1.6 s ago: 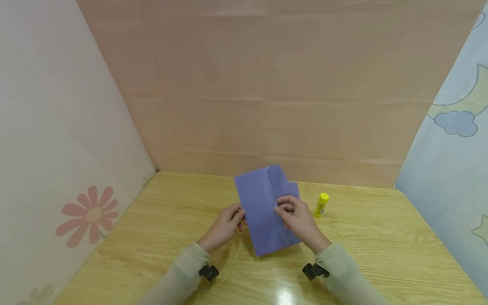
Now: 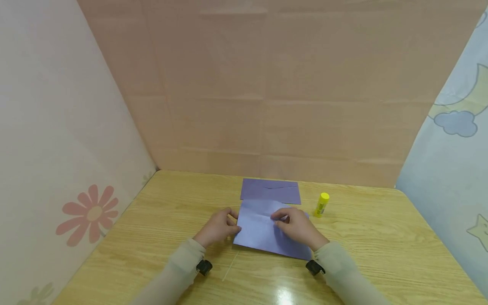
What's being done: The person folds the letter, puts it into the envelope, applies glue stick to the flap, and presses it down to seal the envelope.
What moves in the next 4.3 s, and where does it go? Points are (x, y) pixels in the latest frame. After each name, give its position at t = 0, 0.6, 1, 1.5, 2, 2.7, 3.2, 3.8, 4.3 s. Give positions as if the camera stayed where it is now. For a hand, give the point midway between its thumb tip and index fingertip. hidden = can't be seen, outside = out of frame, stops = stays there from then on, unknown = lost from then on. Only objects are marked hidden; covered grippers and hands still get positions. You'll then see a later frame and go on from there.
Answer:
yellow glue stick: (322, 205) (322, 205) (322, 205) (321, 204) (318, 202) (280, 215) (267, 225) (264, 226) (263, 226)
yellow glue stick cap: (324, 197) (324, 197) (324, 197) (324, 197) (322, 192) (276, 199) (261, 209) stops
left hand: (242, 228) (243, 240) (240, 246) (243, 243) (248, 233) (267, 216) stops
right hand: (278, 223) (281, 226) (318, 195) (329, 203) (321, 205) (278, 217) (265, 232) stops

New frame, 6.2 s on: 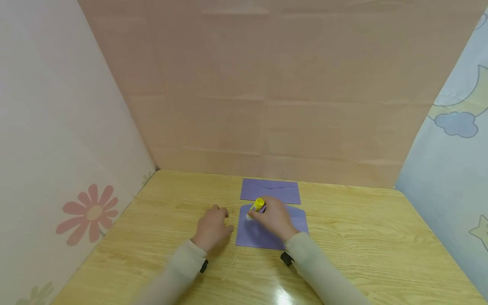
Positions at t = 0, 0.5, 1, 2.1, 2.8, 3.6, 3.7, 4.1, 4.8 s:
yellow glue stick: (255, 209) (245, 211) (249, 211) (290, 216) (310, 215) (306, 206) (306, 206) (304, 205) (295, 205)
left hand: (232, 228) (254, 254) (256, 254) (256, 253) (256, 253) (240, 225) (233, 219) (220, 218) (227, 218)
right hand: (255, 214) (245, 213) (249, 212) (292, 215) (312, 217) (310, 208) (310, 208) (310, 210) (299, 207)

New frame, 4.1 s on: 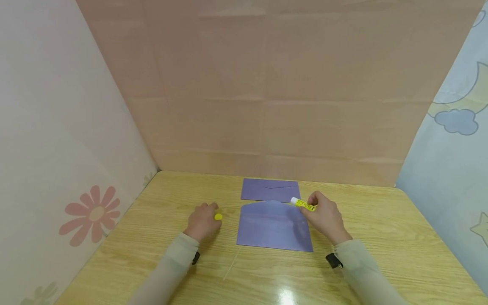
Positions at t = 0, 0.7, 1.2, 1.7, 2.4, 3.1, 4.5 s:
yellow glue stick: (303, 204) (295, 204) (279, 212) (269, 216) (266, 218) (265, 219) (306, 205)
yellow glue stick cap: (218, 217) (223, 212) (242, 207) (253, 207) (254, 209) (255, 212) (307, 195)
left hand: (220, 218) (227, 218) (244, 211) (255, 210) (257, 212) (259, 216) (253, 224)
right hand: (310, 209) (298, 206) (279, 215) (269, 220) (265, 224) (265, 225) (311, 207)

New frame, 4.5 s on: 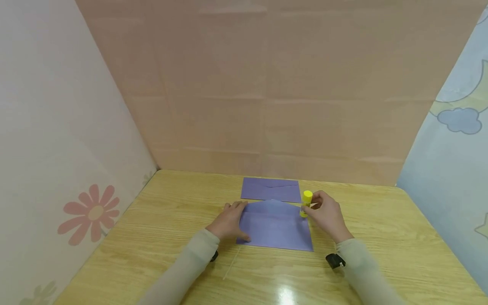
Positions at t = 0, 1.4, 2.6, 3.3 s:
yellow glue stick: (306, 205) (323, 204) stops
yellow glue stick cap: (307, 195) (326, 195) stops
left hand: (253, 224) (256, 234) (265, 235) unknown
right hand: (311, 206) (304, 231) (285, 236) unknown

